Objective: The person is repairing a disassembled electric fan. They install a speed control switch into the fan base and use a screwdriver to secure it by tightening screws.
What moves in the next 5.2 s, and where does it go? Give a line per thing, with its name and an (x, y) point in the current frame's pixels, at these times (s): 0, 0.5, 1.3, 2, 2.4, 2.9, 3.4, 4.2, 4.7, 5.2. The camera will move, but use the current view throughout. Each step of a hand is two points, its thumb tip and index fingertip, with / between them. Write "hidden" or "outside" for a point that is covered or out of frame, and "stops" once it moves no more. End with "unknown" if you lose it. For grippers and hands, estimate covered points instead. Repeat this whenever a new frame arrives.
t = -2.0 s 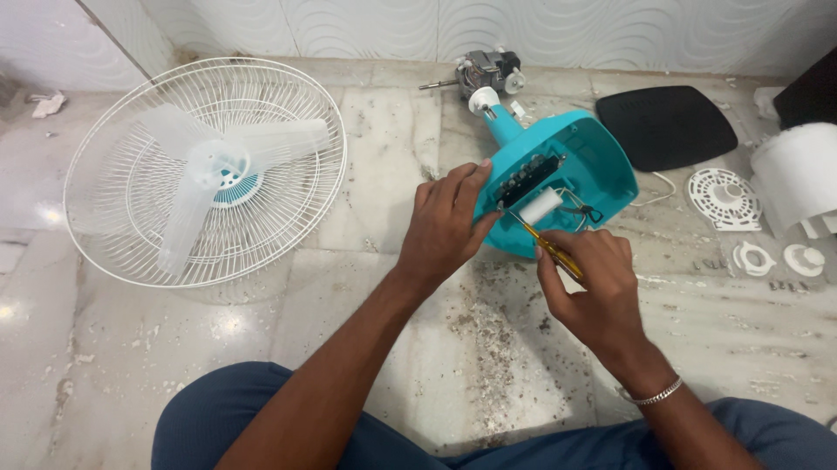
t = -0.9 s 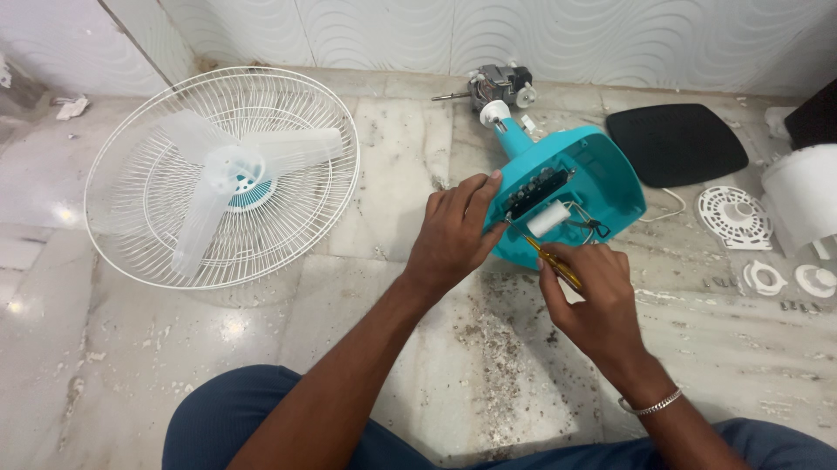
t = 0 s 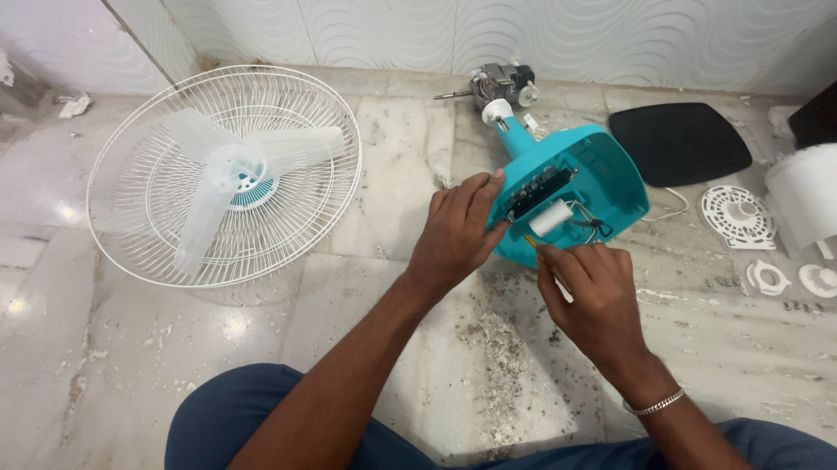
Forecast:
yellow screwdriver: (545, 255) (532, 252) (566, 253) (536, 252) (550, 259) (582, 253) (554, 257) (540, 251) stops
right hand: (539, 268)/(539, 250) (538, 255)/(532, 270) (556, 260)/(564, 242) (535, 268)/(535, 252) (539, 255)/(538, 258) (577, 252)/(577, 235) (543, 262)/(549, 243) (537, 264)/(541, 247) (539, 264)/(543, 247) (536, 257)/(538, 244)

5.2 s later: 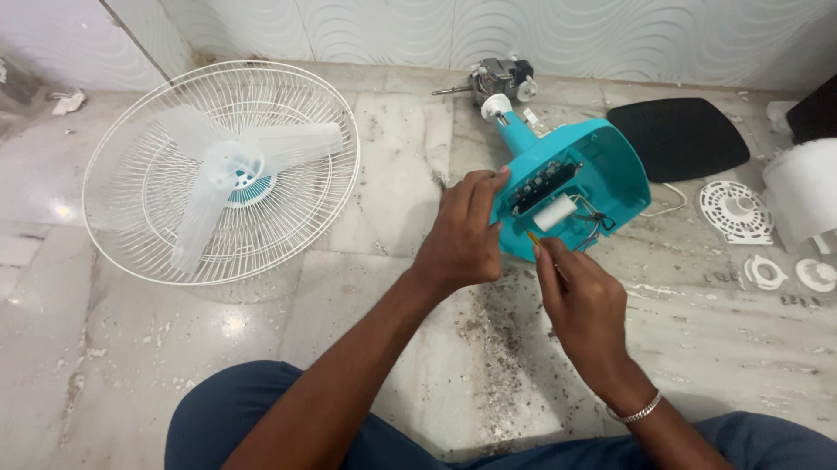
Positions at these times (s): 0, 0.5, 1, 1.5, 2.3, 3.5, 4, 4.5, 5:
teal fan base with motor: (564, 187) (565, 187) (552, 197) (525, 211) (519, 211) (532, 217) stops
yellow screwdriver: (544, 251) (572, 234) (670, 224) (677, 265) (683, 306) stops
left hand: (492, 229)/(503, 171) (526, 218)/(506, 170) (502, 188)/(479, 184) (471, 159)/(464, 175) (426, 151)/(415, 164) (485, 245)/(463, 226) (487, 243)/(461, 224) (485, 223)/(459, 184) (477, 209)/(471, 199)
right hand: (538, 255)/(540, 241) (591, 228)/(578, 244) (663, 236)/(649, 227) (668, 282)/(679, 276) (638, 234)/(650, 222) (606, 230)/(612, 213) (608, 229)/(612, 215) (636, 222)/(653, 203) (490, 251)/(507, 236)

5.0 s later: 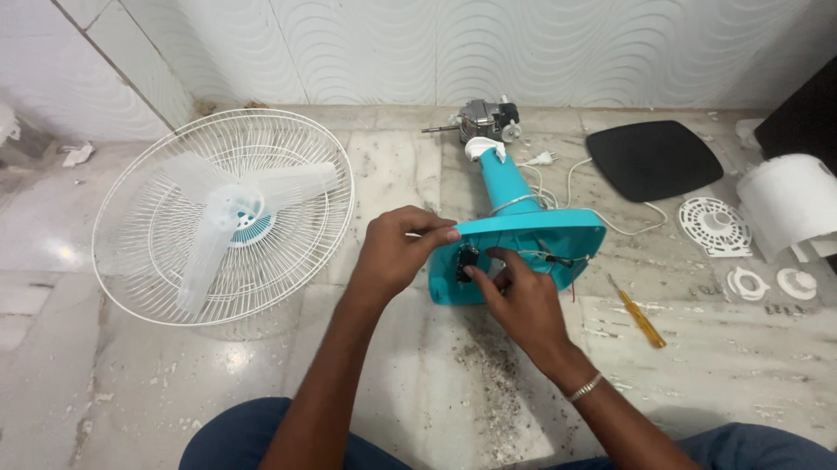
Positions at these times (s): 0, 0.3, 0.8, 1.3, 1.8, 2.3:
left hand: (455, 235)/(450, 226) (457, 234)/(452, 225) (443, 217)/(441, 220) (447, 216)/(440, 245) (457, 219)/(457, 234) (461, 221)/(459, 225)
right hand: (472, 274)/(487, 258) (471, 268)/(482, 263) (549, 244)/(550, 246) (597, 232)/(599, 201) (607, 236)/(604, 206) (618, 228)/(619, 206)

